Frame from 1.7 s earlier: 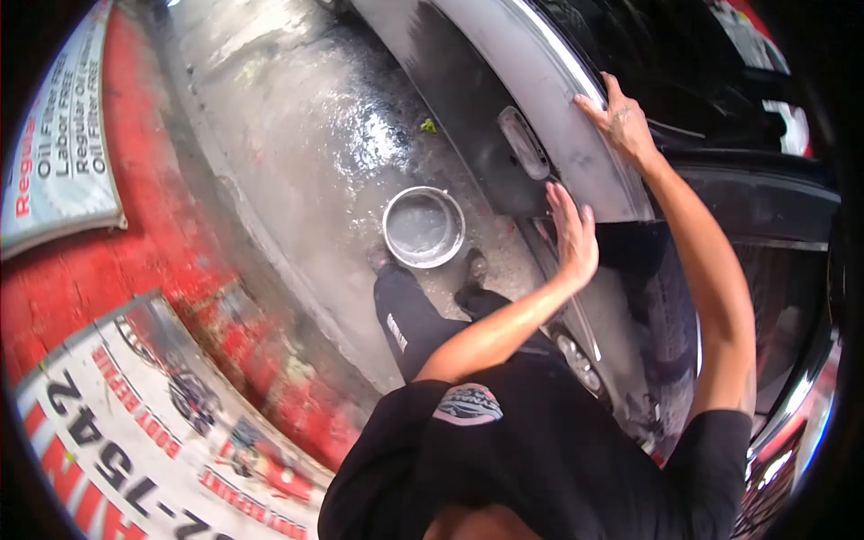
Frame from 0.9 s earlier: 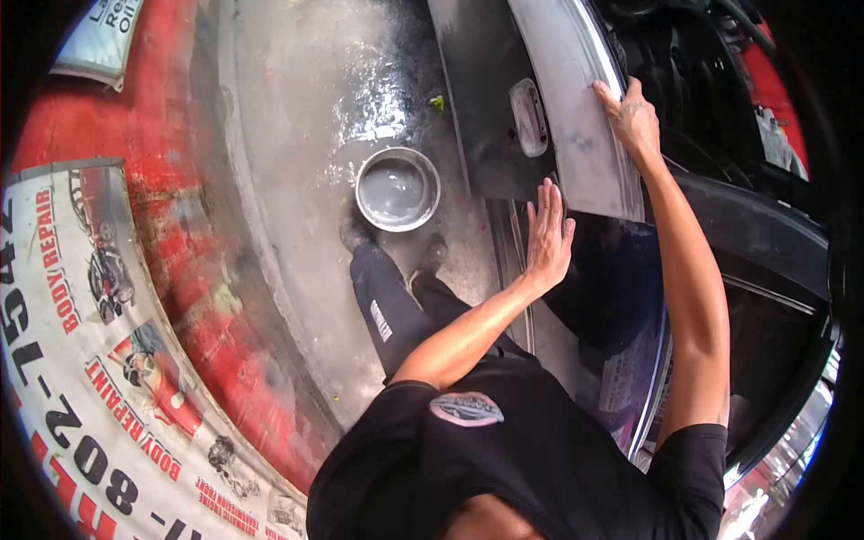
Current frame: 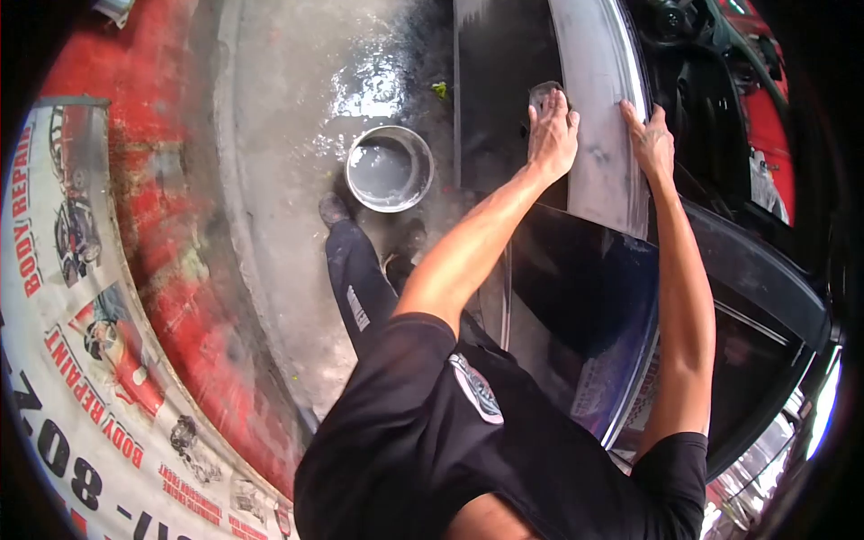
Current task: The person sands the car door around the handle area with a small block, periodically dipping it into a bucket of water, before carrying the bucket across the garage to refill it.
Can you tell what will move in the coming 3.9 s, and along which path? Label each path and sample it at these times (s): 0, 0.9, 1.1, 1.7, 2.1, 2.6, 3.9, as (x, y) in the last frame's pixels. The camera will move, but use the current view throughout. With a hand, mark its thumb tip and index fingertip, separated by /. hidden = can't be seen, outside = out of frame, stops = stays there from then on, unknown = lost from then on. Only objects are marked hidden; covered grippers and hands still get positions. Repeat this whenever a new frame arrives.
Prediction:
left hand: (581, 130)/(562, 101) (582, 215)/(568, 182) (546, 175)/(528, 160) (567, 203)/(553, 176) (561, 188)/(548, 165) (565, 176)/(552, 153) (570, 197)/(556, 166)

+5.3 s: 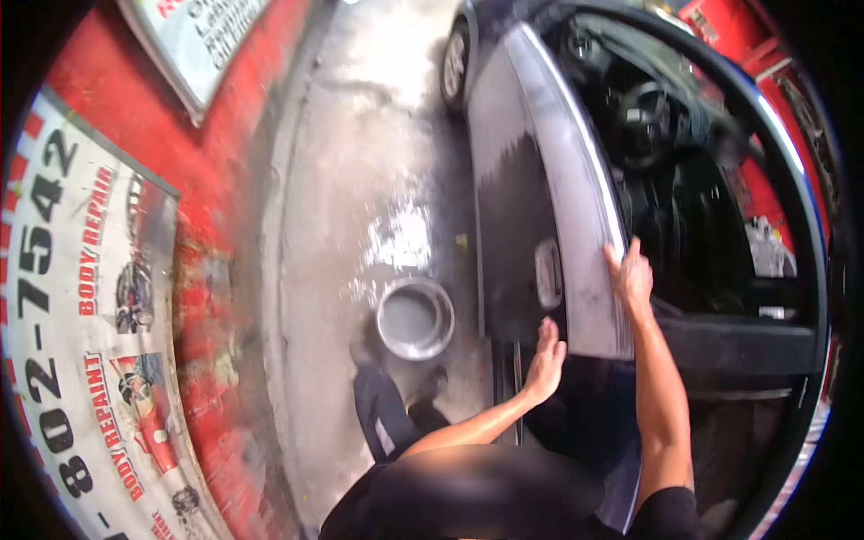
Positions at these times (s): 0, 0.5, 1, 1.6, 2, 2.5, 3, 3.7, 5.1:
small dark sanding block: hidden hidden hidden hidden hidden (524, 317) (466, 344) (441, 342) hidden
left hand: (558, 341)/(548, 319) (568, 332)/(558, 305) (573, 316)/(562, 289) (545, 329)/(531, 309) (547, 325)/(537, 306) (524, 307)/(533, 299) (465, 334)/(466, 338) (344, 369)/(333, 357) (259, 214)/(260, 217)
right hand: (607, 246)/(637, 237) (603, 247)/(635, 244) (602, 249)/(635, 244) (603, 248)/(637, 243) (607, 247)/(638, 242) (611, 247)/(636, 249) (611, 246)/(633, 246) (616, 253)/(638, 253) (455, 181)/(459, 163)

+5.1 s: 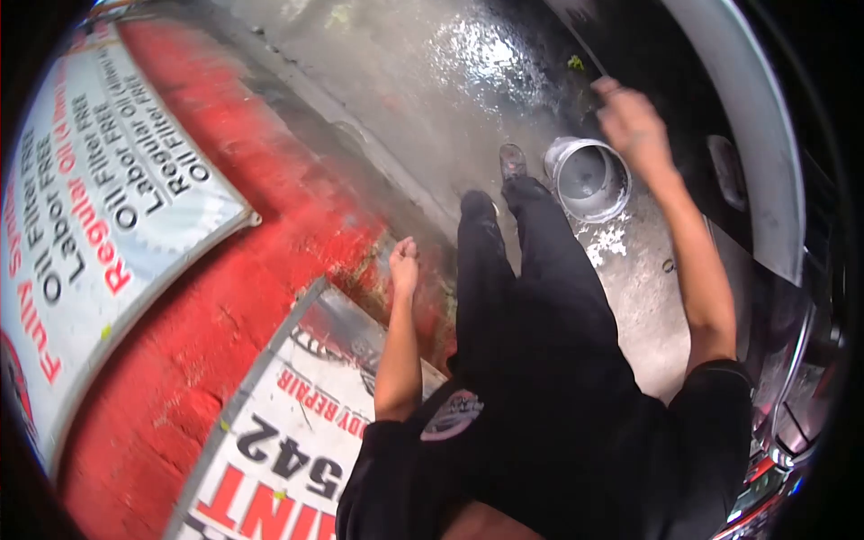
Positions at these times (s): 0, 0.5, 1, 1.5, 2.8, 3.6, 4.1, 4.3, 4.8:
white plastic bucket: (589, 180) (581, 175) (588, 180) (588, 180) (582, 151) outside outside outside hidden
left hand: (412, 242)/(413, 238) (420, 286)/(421, 290) (414, 255)/(416, 258) (418, 238)/(418, 242) (363, 246)/(368, 246) (187, 82)/(192, 80) (171, 71)/(175, 72) (174, 50)/(179, 51) (129, 21)/(132, 20)
right hand: (612, 121)/(605, 94) (578, 128)/(589, 129) (623, 146)/(620, 158) (633, 163)/(634, 171) (613, 153)/(610, 166) outside outside outside unknown

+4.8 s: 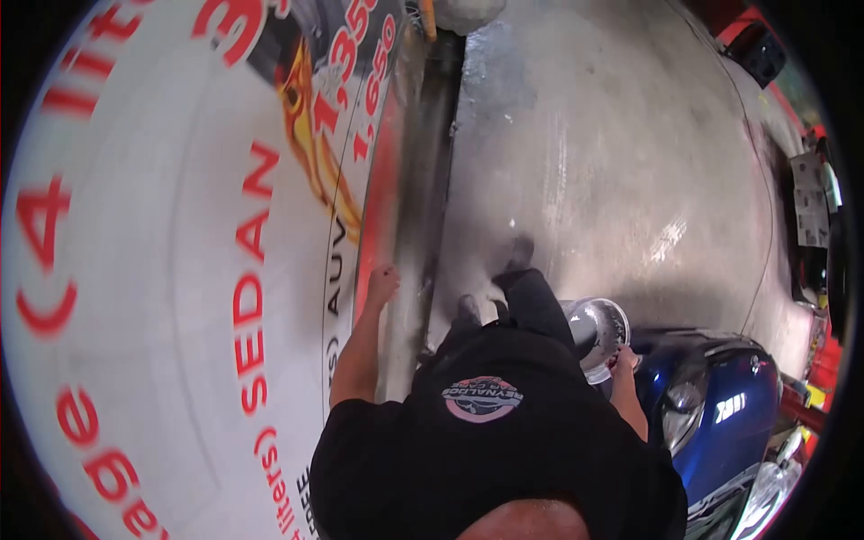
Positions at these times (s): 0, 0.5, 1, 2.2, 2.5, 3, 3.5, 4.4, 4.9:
white plastic bucket: (597, 336) (592, 168) (528, 43) (444, 24) (447, 24) (447, 24) (447, 24) (447, 24) hidden
left hand: (396, 271)/(399, 272) (433, 178)/(436, 184) (440, 81)/(442, 86) outside outside outside outside outside outside
right hand: (619, 342)/(619, 347) (601, 152)/(603, 158) (534, 22)/(536, 26) (456, 8)/(457, 13) outside (584, 10)/(584, 15) (584, 6)/(585, 12) outside (671, 11)/(670, 13)

